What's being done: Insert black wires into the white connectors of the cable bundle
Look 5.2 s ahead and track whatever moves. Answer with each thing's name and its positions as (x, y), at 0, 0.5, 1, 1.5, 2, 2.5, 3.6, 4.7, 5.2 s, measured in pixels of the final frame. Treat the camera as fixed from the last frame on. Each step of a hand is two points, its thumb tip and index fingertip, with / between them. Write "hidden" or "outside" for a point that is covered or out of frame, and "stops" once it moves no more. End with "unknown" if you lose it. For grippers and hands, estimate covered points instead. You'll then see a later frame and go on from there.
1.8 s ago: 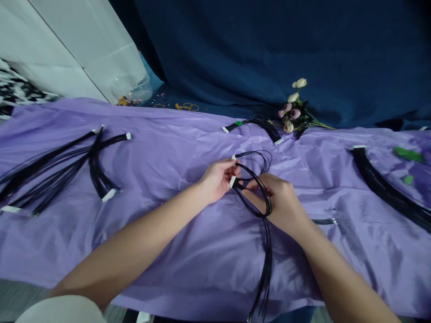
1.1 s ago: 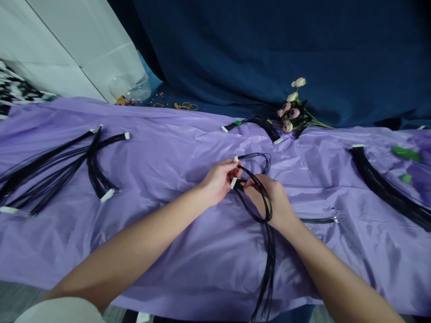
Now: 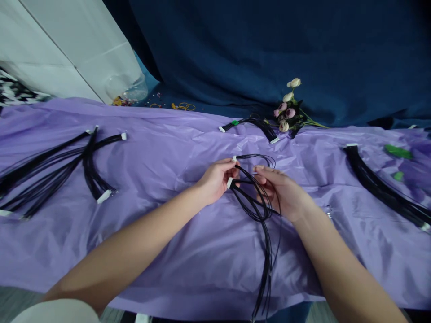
left hand: (238, 162)/(240, 165) (240, 161)/(242, 165) (246, 166)/(247, 169) (246, 165)/(248, 168) (247, 164)/(247, 169) (250, 168)/(249, 172) (234, 155)/(237, 158) stops
right hand: (255, 168)/(255, 172) (326, 147)/(308, 151) (273, 170)/(273, 176) (273, 173)/(273, 182) (269, 168)/(270, 176) (259, 174)/(257, 168) (251, 186)/(251, 186) (243, 185)/(244, 181) (245, 184)/(245, 186)

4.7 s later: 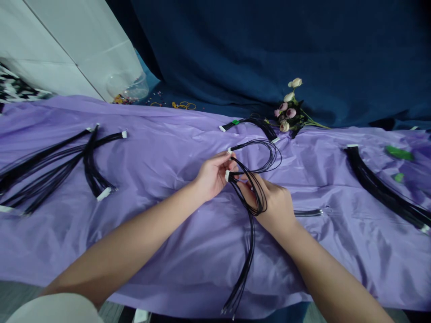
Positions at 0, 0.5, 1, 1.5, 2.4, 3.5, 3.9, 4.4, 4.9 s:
black wire bundle with white connectors: (249, 196) (249, 196) (249, 196) (252, 196) (252, 198) (254, 206) (253, 206) (254, 208) (253, 200)
left hand: (233, 154)/(236, 156) (232, 155)/(235, 157) (232, 155)/(236, 157) (234, 157)/(237, 160) (237, 158)/(241, 162) (246, 164)/(247, 168) (248, 167)/(250, 171) (251, 170)/(248, 174) (241, 162)/(244, 165)
right hand: (243, 184)/(243, 181) (244, 183)/(245, 185) (241, 180)/(245, 180) (245, 178)/(248, 172) (355, 141)/(323, 132) (267, 171)/(264, 175) (264, 172)/(263, 176) (261, 172)/(258, 172) (269, 169)/(272, 162)

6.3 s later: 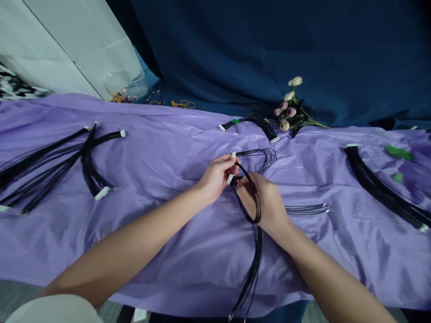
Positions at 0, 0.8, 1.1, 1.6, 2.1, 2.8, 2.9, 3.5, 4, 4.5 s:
black wire bundle with white connectors: (251, 201) (251, 200) (252, 200) (253, 199) (252, 199) (250, 201) (250, 200) (251, 200) (255, 207) (256, 209)
left hand: (237, 159)/(240, 162) (238, 159)/(240, 161) (238, 159)/(240, 162) (239, 161)/(241, 163) (239, 161)/(241, 164) (242, 162)/(243, 166) (242, 162)/(242, 166) (241, 163)/(242, 166) (244, 171)/(245, 172) (245, 171)/(247, 172)
right hand: (241, 185)/(242, 188) (263, 165)/(258, 168) (314, 149)/(301, 149) (275, 165)/(274, 169) (270, 173)/(272, 180) (272, 172)/(274, 179) (273, 171)/(275, 179) (268, 172)/(268, 176) (257, 171)/(255, 166) (254, 171)/(253, 170)

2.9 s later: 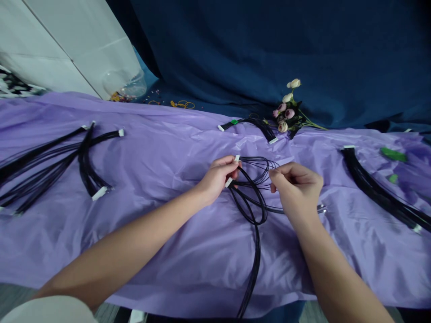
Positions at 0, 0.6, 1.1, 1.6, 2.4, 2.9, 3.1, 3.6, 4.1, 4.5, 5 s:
black wire bundle with white connectors: (249, 201) (250, 201) (254, 207) (255, 210) (253, 210) (246, 191) (238, 187) (237, 187) (235, 186) (234, 186) (240, 187)
left hand: (241, 163)/(241, 167) (240, 164)/(241, 167) (243, 171)/(244, 172) (244, 172)/(246, 173) (245, 173)/(247, 173) (232, 157)/(235, 159) (229, 157)/(231, 157) (228, 156)/(229, 156) (227, 158)/(228, 156) (228, 158)/(227, 155) (228, 155)/(230, 157)
right hand: (272, 172)/(273, 180) (267, 173)/(267, 177) (256, 172)/(254, 167) (253, 172)/(252, 171) (253, 171)/(251, 171) (256, 193)/(259, 193) (239, 197)/(238, 188) (242, 190)/(236, 188) (241, 190)/(234, 189) (236, 184)/(233, 188) (244, 182)/(241, 182)

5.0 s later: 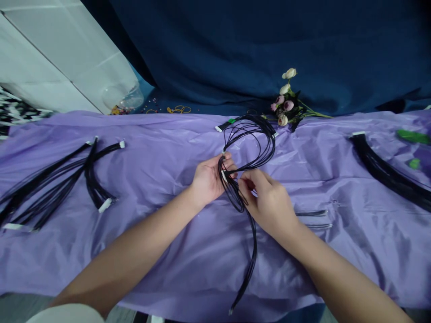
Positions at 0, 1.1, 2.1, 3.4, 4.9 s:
black wire bundle with white connectors: (240, 188) (246, 191) (251, 193) (252, 206) (254, 206)
left hand: (225, 156)/(226, 158) (228, 156)/(231, 158) (231, 156)/(235, 158) (241, 164)/(245, 170) (246, 166)/(249, 172)
right hand: (243, 183)/(241, 183) (242, 180)/(246, 182) (369, 133)/(348, 148) (265, 172)/(261, 175) (267, 171)/(262, 173)

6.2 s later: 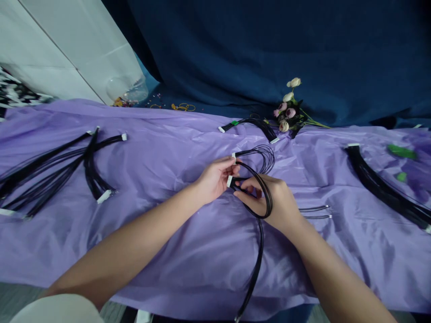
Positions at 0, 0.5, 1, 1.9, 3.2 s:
left hand: (236, 159)/(240, 162) (237, 159)/(241, 162) (238, 160)/(242, 163) (235, 157)/(237, 160) (249, 169)/(251, 172)
right hand: (239, 193)/(243, 191) (242, 185)/(244, 190) (241, 182)/(244, 185) (299, 162)/(282, 157) (266, 173)/(265, 175)

